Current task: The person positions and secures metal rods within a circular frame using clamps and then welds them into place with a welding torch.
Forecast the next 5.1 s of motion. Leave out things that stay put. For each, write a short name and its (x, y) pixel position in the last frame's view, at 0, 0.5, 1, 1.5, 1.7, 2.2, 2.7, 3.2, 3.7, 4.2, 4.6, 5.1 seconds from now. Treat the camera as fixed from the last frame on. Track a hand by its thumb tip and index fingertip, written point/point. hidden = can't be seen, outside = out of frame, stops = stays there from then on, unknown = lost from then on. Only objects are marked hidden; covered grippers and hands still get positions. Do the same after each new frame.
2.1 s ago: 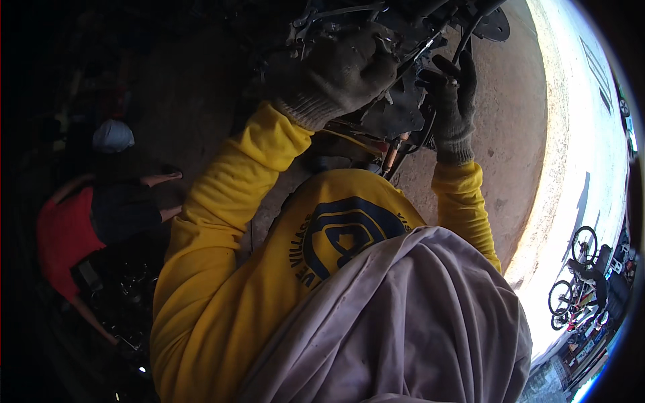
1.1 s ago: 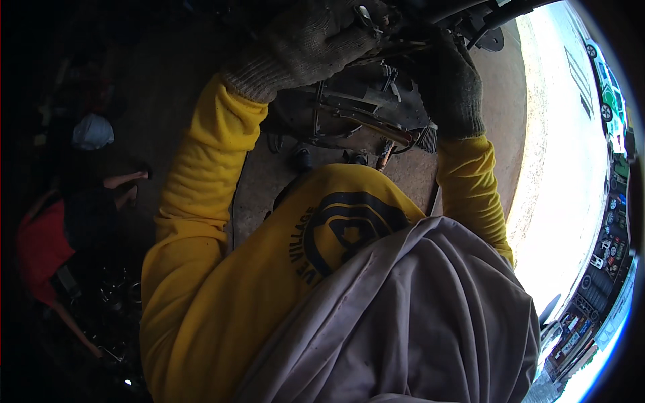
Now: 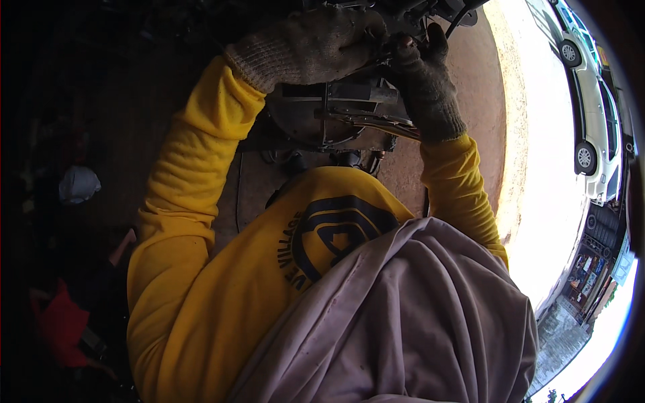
brass-coloured locking pliers: (375, 64) (389, 66) (401, 68) (395, 72) (395, 71) (392, 72) (397, 73) (391, 74) (395, 74) (391, 73) (390, 75) (383, 81)
left hand: (371, 56)/(387, 45) (386, 61)/(403, 38) (386, 76)/(411, 55) (368, 74)/(385, 67) (363, 73)/(379, 67) (376, 74)/(393, 61) (375, 74)/(392, 62) (374, 81)/(394, 66) (365, 75)/(394, 69) (364, 75)/(387, 62) (372, 84)/(384, 75) (383, 71)/(388, 60)
right hand: (400, 44)/(425, 29) (401, 64)/(398, 33) (409, 77)/(404, 57) (417, 87)/(410, 58) (419, 83)/(411, 57) (417, 89)/(410, 70) (423, 81)/(419, 63) (413, 74)/(411, 73) (417, 80)/(417, 69) (411, 62)/(398, 42) (397, 61)/(385, 44) (413, 87)/(403, 71)

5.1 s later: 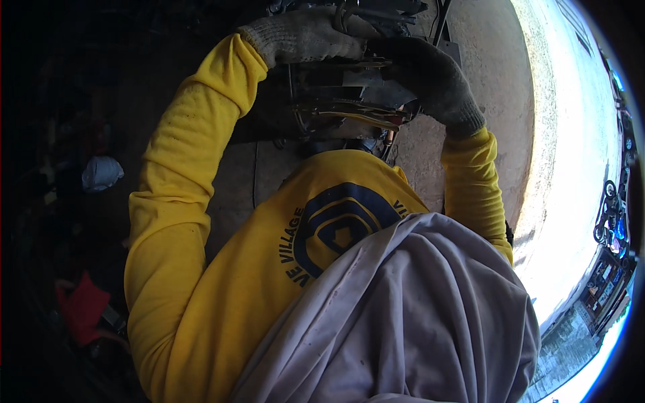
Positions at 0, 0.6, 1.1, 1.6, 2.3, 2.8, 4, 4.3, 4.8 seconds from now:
brass-coloured locking pliers: (359, 63) (368, 53) (368, 57) hidden hidden hidden (342, 55) stops
left hand: (359, 53)/(370, 40) (355, 40)/(387, 33) (340, 52)/(365, 40) (342, 18)/(369, 20) (370, 69)/(372, 61) (354, 64)/(360, 57) (300, 46)/(301, 47) (302, 48)/(302, 49) (306, 47)/(304, 48)
right hand: (394, 67)/(383, 51) (396, 59)/(398, 42) (361, 18)/(383, 6) (335, 16)/outside (371, 13)/(377, 7) (366, 14)/(376, 8) (367, 28)/(387, 12) (369, 23)/(391, 8) (373, 24)/(395, 10)

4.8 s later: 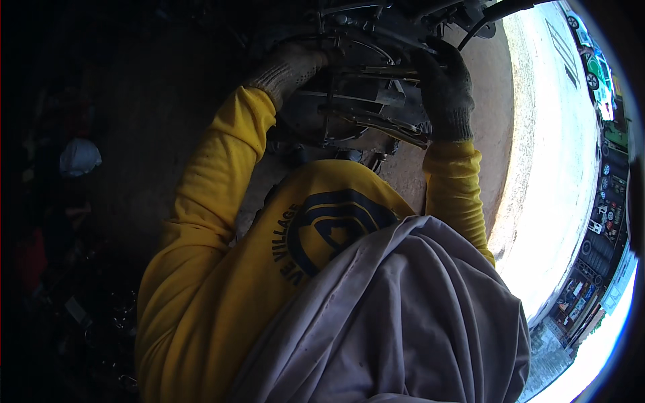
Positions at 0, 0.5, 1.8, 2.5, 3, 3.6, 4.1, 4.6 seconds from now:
brass-coloured locking pliers: (377, 73) (379, 69) (382, 69) (382, 74) (379, 73) (382, 74) (379, 74) (416, 77)
left hand: (343, 56)/(336, 57) (341, 55)/(331, 54) (349, 51)/(348, 36) (317, 76)/(322, 65) (343, 58)/(336, 60) (341, 57)/(335, 61) (320, 53)/(316, 56) (408, 92)/(403, 69)
right hand: (413, 51)/(428, 42) (416, 52)/(430, 37) (410, 57)/(402, 41) (424, 53)/(417, 57) (422, 59)/(413, 52) (420, 62)/(412, 58) (415, 63)/(410, 61) (447, 66)/(418, 68)

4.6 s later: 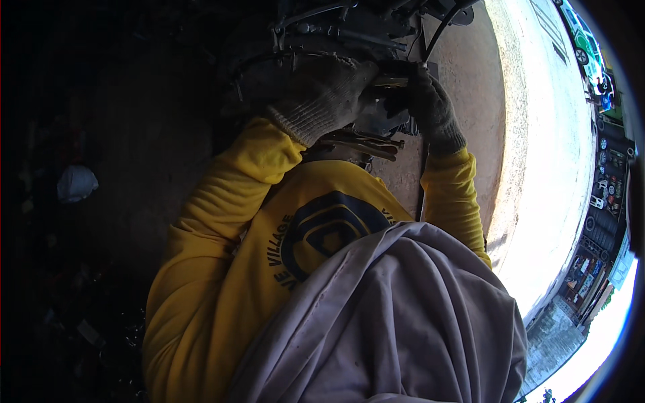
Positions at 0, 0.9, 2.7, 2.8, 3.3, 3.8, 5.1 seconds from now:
brass-coloured locking pliers: (385, 82) (367, 80) hidden hidden hidden hidden (377, 74)
left hand: (377, 99)/(371, 75) (351, 97)/(364, 89) (366, 76)/(383, 84) (366, 53)/(383, 65) (369, 93)/(381, 92) (375, 88)/(394, 81) (360, 98)/(353, 94)
right hand: (416, 66)/(387, 71) (409, 74)/(387, 70) (354, 57)/(380, 34) (350, 64)/(379, 34) (367, 58)/(403, 26) (367, 68)/(392, 48) (398, 80)/(387, 80)

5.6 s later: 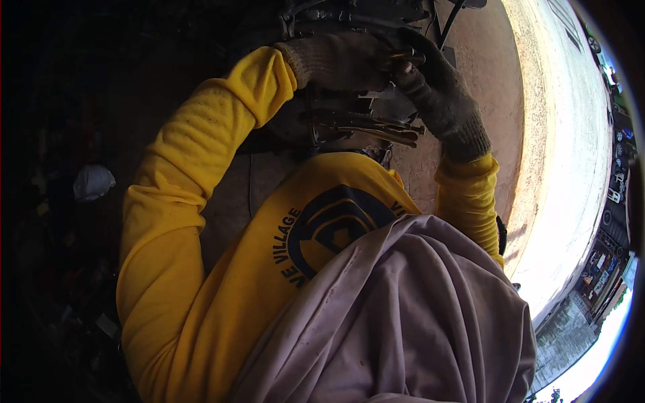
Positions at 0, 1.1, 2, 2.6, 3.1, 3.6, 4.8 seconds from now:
brass-coloured locking pliers: (397, 58) (354, 68) (359, 69) (360, 69) (366, 68) (373, 67) (373, 67)
left hand: (382, 82)/(393, 66) (294, 39)/(297, 31) (293, 93)/(302, 72) (328, 86)/(325, 53) (397, 87)/(398, 77) (348, 51)/(361, 23) (263, 146)/(264, 130)
right hand: (397, 64)/(399, 36) (391, 60)/(382, 39) (403, 45)/(393, 41) (402, 48)/(395, 46) (399, 49)/(398, 45) (466, 68)/(458, 59) (462, 52)/(457, 43)

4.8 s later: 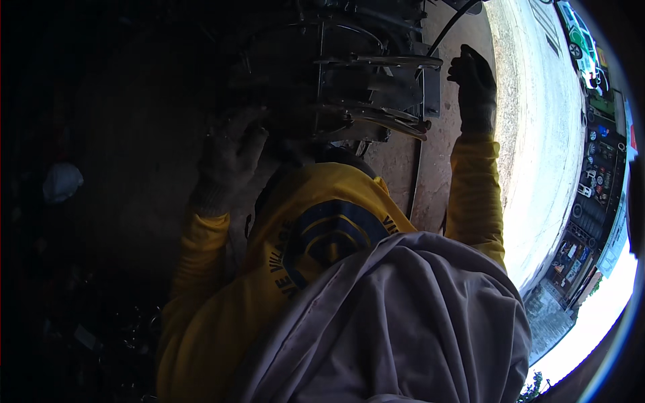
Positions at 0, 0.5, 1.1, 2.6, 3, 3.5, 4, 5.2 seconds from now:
left hand: (260, 131)/(263, 113) (286, 161)/(285, 145) (383, 163)/(378, 142) (401, 117)/(406, 118) (399, 115)/(406, 116) (401, 120)/(409, 123) (385, 162)/(380, 147) (409, 71)/(411, 54)
right hand: (462, 56)/(457, 47) (379, 20)/(369, 16) (446, 8)/outside (408, 40)/(351, 30) (399, 35)/(344, 28) (428, 24)/(387, 12) (428, 27)/(414, 10) (431, 59)/(400, 54)

